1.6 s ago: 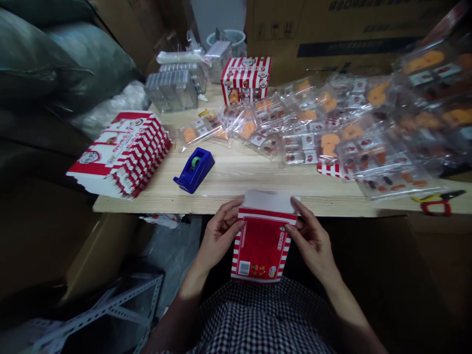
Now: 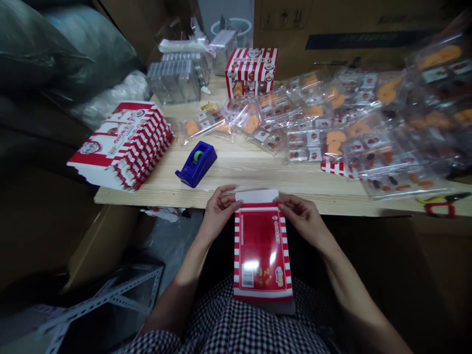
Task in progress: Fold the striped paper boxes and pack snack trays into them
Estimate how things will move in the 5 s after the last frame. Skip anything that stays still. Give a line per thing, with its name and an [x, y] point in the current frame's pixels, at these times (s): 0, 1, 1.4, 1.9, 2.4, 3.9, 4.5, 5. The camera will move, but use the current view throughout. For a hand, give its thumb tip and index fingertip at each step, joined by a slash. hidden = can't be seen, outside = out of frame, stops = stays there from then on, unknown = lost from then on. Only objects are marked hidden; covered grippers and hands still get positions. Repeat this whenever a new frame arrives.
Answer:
red and white striped paper box: [262, 249] [260, 253] [260, 248] [257, 248] [255, 253] [255, 253] [253, 260] [250, 262]
left hand: [243, 204]/[236, 191] [236, 237]/[235, 215] [239, 216]/[237, 204] [238, 206]/[233, 187] [238, 210]/[239, 206] [246, 208]/[250, 206] [248, 218]/[248, 217] [244, 221]/[249, 219]
right hand: [279, 206]/[274, 203] [278, 247]/[283, 207] [282, 218]/[281, 207] [276, 208]/[276, 208] [273, 209]/[275, 187] [267, 208]/[263, 205] [266, 217]/[262, 216] [268, 225]/[259, 220]

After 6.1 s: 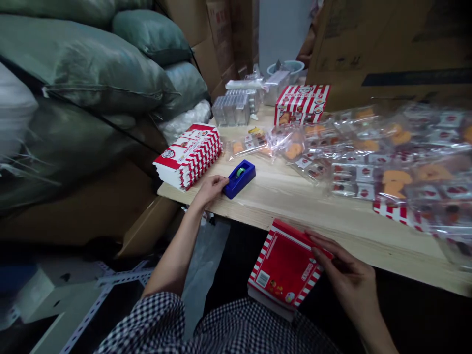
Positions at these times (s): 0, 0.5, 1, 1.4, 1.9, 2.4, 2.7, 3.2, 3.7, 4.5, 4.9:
red and white striped paper box: [286, 267] [283, 265] [281, 248] [271, 235] [275, 235] [295, 240] [297, 229] [306, 212] [299, 204] [286, 187] [291, 197]
clear plastic snack tray: [370, 182] [370, 182] [370, 182] [370, 182] [370, 182] [370, 182] [370, 182] [370, 182] [370, 182] [350, 201] [224, 206]
left hand: [233, 181]/[227, 186] [223, 185]/[224, 188] [242, 216]/[244, 215] [273, 236]/[253, 211] [275, 236]/[255, 209] [278, 233]/[278, 232] [290, 216]/[288, 204] [271, 201]/[268, 184] [282, 219]/[288, 199] [276, 191]/[287, 185] [219, 214]/[215, 204]
right hand: [317, 251]/[312, 241] [315, 254]/[312, 243] [309, 263]/[303, 249] [293, 266]/[285, 253] [298, 264]/[288, 252] [343, 242]/[344, 235] [335, 239]/[341, 227] [345, 230]/[345, 218] [342, 209]/[348, 195] [375, 227]/[368, 206] [281, 232]/[286, 191]

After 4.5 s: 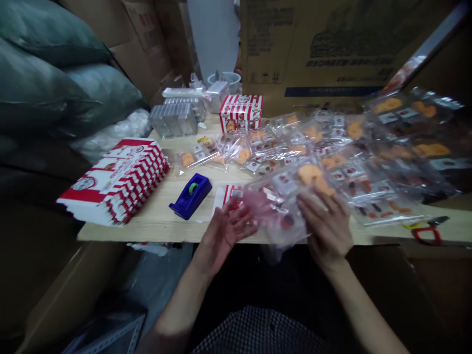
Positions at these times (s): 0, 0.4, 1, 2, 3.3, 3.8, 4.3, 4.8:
red and white striped paper box: [235, 200] [243, 207] [249, 220] [252, 224] [252, 221] [254, 219] [252, 221] [247, 207]
clear plastic snack tray: [288, 202] [170, 239] [179, 259] [188, 251] [214, 234] [221, 227] hidden hidden
left hand: [224, 208]/[238, 196] [165, 251]/[161, 237] [168, 261]/[171, 248] [180, 251]/[183, 250] [222, 241]/[225, 233] [216, 223]/[213, 214] [229, 222]/[226, 213] [222, 225]/[201, 202]
right hand: [310, 218]/[301, 203] [242, 244]/[237, 202] [253, 237]/[235, 209] [258, 240]/[235, 215] [257, 239]/[236, 212] [253, 240]/[238, 210] [253, 239]/[236, 211] [238, 229]/[253, 188]

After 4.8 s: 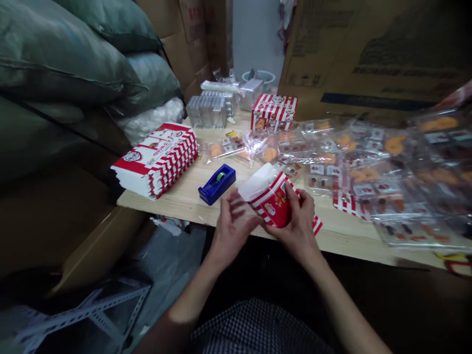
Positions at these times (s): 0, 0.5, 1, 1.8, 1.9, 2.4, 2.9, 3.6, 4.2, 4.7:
red and white striped paper box: [277, 202] [277, 271] [271, 285] [271, 285] [271, 284] [268, 281] [274, 283] [273, 297] stops
left hand: [253, 213]/[236, 188] [255, 247]/[249, 224] [258, 254]/[264, 253] [255, 251]/[259, 251] [254, 250]/[258, 253] [252, 247]/[254, 254] [254, 247]/[253, 245] [260, 251]/[262, 253] [273, 248]/[276, 245] [274, 249]/[277, 250]
right hand: [263, 221]/[286, 185] [300, 255]/[302, 230] [288, 267]/[283, 263] [287, 264]/[286, 265] [287, 263]/[284, 255] [292, 259]/[285, 252] [295, 257]/[295, 261] [297, 263]/[290, 261] [289, 251]/[284, 246] [289, 253]/[286, 254]

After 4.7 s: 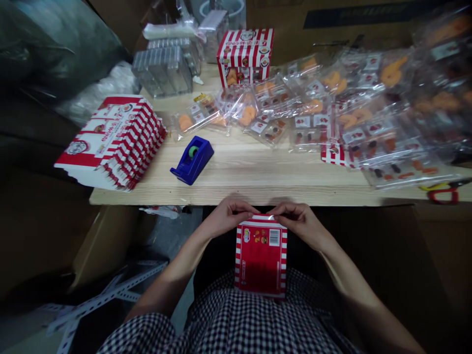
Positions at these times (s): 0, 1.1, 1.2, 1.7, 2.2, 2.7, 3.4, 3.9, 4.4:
red and white striped paper box: [261, 257] [260, 258] [260, 256] [260, 261] [260, 259] [259, 262] [247, 215] [259, 222] [269, 237]
left hand: [257, 216]/[262, 216] [241, 227]/[249, 223] [242, 222]/[251, 219] [175, 169]/[172, 169] [173, 170]/[176, 174] [180, 192]/[182, 196] [250, 217]/[255, 224] [248, 215]/[232, 218] [262, 260]/[290, 247]
right hand: [272, 217]/[270, 218] [279, 231]/[273, 230] [276, 224]/[268, 220] [274, 225]/[267, 222] [273, 223]/[266, 221] [266, 230]/[267, 231] [264, 228]/[252, 214] [271, 223]/[261, 213] [326, 225]/[317, 207]

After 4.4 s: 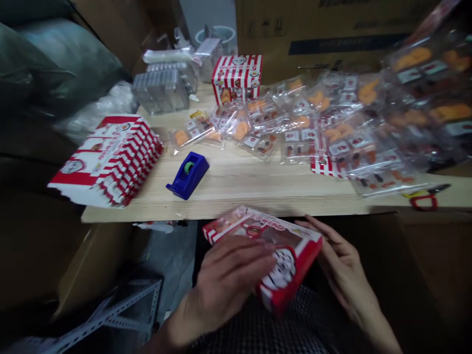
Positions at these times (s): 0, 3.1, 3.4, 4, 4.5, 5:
red and white striped paper box: [95, 150] [77, 147] [182, 163] [261, 236] [271, 233] [256, 237]
left hand: [257, 275]/[282, 262] [56, 168]/[71, 168] [131, 218]/[155, 210] [257, 239]/[252, 215] [259, 241]/[250, 208] [248, 233]/[252, 221]

